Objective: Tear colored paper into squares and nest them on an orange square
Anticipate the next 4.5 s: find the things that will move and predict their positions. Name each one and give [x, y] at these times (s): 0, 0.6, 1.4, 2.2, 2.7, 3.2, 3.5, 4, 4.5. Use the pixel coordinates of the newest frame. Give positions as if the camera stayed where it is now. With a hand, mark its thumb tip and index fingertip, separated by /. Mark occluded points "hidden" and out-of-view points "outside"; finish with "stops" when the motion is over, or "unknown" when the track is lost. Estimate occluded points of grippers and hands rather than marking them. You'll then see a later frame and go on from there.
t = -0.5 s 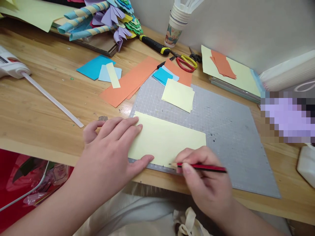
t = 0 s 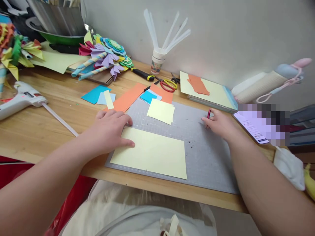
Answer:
pale yellow paper sheet: [150, 153] [179, 111] [199, 137] [190, 132] [191, 132] [190, 133] stops
left hand: [135, 141]/[131, 127] [169, 106]/[155, 103] [203, 160]/[207, 155] [198, 168]/[200, 150] [191, 164]/[193, 150] [191, 164]/[191, 151] stops
right hand: [202, 118]/[204, 115] [233, 102]/[225, 102] [209, 165]/[199, 155] [194, 126]/[191, 123] [196, 127]/[193, 121] [194, 126]/[186, 125] [194, 126]/[185, 126] [194, 127]/[185, 125] [194, 130]/[179, 122]

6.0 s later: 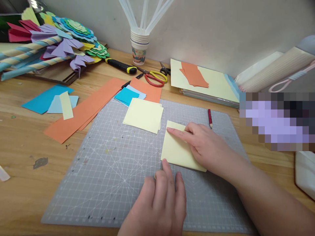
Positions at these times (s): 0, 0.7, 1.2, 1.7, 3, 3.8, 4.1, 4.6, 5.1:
pale yellow paper sheet: [181, 147] [181, 148] [181, 147] [181, 148] [181, 147] [184, 148] [183, 148] [189, 148] [188, 147]
left hand: [181, 200]/[178, 175] [181, 199]/[177, 176] [180, 198]/[178, 176] [180, 198]/[178, 176] [173, 191]/[177, 163] [167, 147]/[172, 142] [166, 153]/[172, 141] [161, 156]/[170, 140] [161, 156]/[170, 140]
right hand: [190, 139]/[167, 130] [190, 139]/[170, 129] [190, 139]/[171, 128] [190, 140]/[171, 128] [189, 139]/[169, 129] [190, 139]/[168, 130] [189, 138]/[169, 129] [179, 187]/[167, 162] [177, 192]/[172, 161]

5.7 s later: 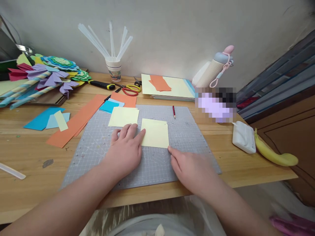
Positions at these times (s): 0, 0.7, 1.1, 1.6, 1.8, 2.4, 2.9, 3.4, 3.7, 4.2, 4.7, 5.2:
pale yellow paper sheet: [155, 133] [153, 135] [155, 137] [153, 133] [154, 129] [150, 152] [155, 160] [149, 145] [150, 146] [155, 162] [163, 141] [160, 128]
left hand: [137, 142]/[145, 133] [153, 150]/[160, 145] [155, 153]/[159, 148] [153, 147]/[158, 150] [145, 136]/[152, 133] [147, 134]/[145, 130] [148, 141]/[149, 146] [144, 131]/[140, 137] [142, 129]/[139, 135] [144, 143]/[144, 145] [135, 136]/[133, 138] [151, 135]/[148, 138]
right hand: [175, 156]/[170, 152] [162, 120]/[160, 122] [162, 125]/[162, 128] [159, 129]/[159, 129] [156, 135]/[160, 135] [154, 130]/[154, 132] [156, 139]/[155, 142] [171, 124]/[171, 125] [157, 125]/[160, 129] [148, 141]/[151, 145] [164, 116]/[168, 120] [171, 108]/[172, 110]

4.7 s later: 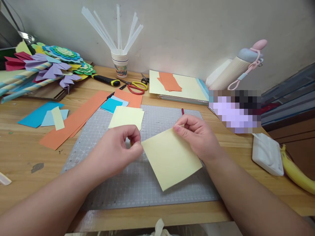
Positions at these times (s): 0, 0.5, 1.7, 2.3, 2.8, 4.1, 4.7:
pale yellow paper sheet: [171, 157] [169, 139] [161, 134] [160, 152] [154, 160] [154, 165] [160, 167]
left hand: [138, 146]/[135, 149] [157, 147]/[153, 149] [149, 130]/[148, 123] [134, 123]/[140, 125] [150, 139]/[144, 147] [149, 145]/[143, 146] [147, 147]/[142, 153]
right hand: [175, 125]/[179, 130] [186, 115]/[186, 118] [174, 122]/[169, 123] [168, 128]/[164, 128] [174, 128]/[163, 128] [158, 145]/[164, 149] [163, 142]/[169, 146]

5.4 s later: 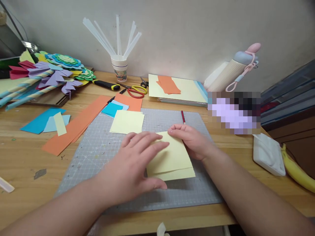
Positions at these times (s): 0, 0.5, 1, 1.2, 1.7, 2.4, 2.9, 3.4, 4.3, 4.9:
pale yellow paper sheet: [170, 157] [167, 168] [144, 169] [143, 173] [144, 172] [145, 173] [123, 172] [118, 170] [118, 171] [147, 157]
pale yellow paper offcut: hidden hidden hidden hidden hidden hidden [168, 175] [182, 128] [186, 103] [188, 90]
left hand: [163, 171]/[165, 146] [141, 148]/[149, 139] [103, 172]/[100, 151] [115, 178]/[120, 159] [124, 167]/[139, 151] [124, 175]/[131, 156] [124, 177]/[132, 155] [116, 164]/[112, 149] [118, 151]/[116, 149] [134, 168]/[137, 176]
right hand: [166, 131]/[171, 136] [168, 127]/[159, 137] [172, 156]/[170, 144] [171, 158]/[168, 147] [173, 152]/[168, 146] [178, 163]/[178, 154] [185, 174]/[181, 164] [200, 135]/[193, 127] unknown

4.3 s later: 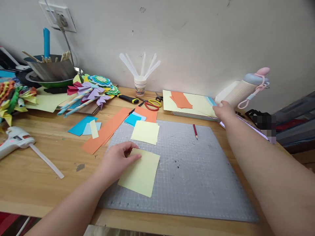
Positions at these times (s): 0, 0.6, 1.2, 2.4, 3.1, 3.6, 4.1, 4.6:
pale yellow paper sheet: [140, 172] [164, 162] stops
pale yellow paper offcut: [198, 117] [200, 105] stops
left hand: [141, 154]/[138, 153] [154, 170]/[157, 178] [157, 175]/[154, 184] [155, 176]/[156, 176] [158, 173]/[172, 180] [152, 173]/[171, 180] [153, 173]/[171, 179] [153, 173]/[171, 177]

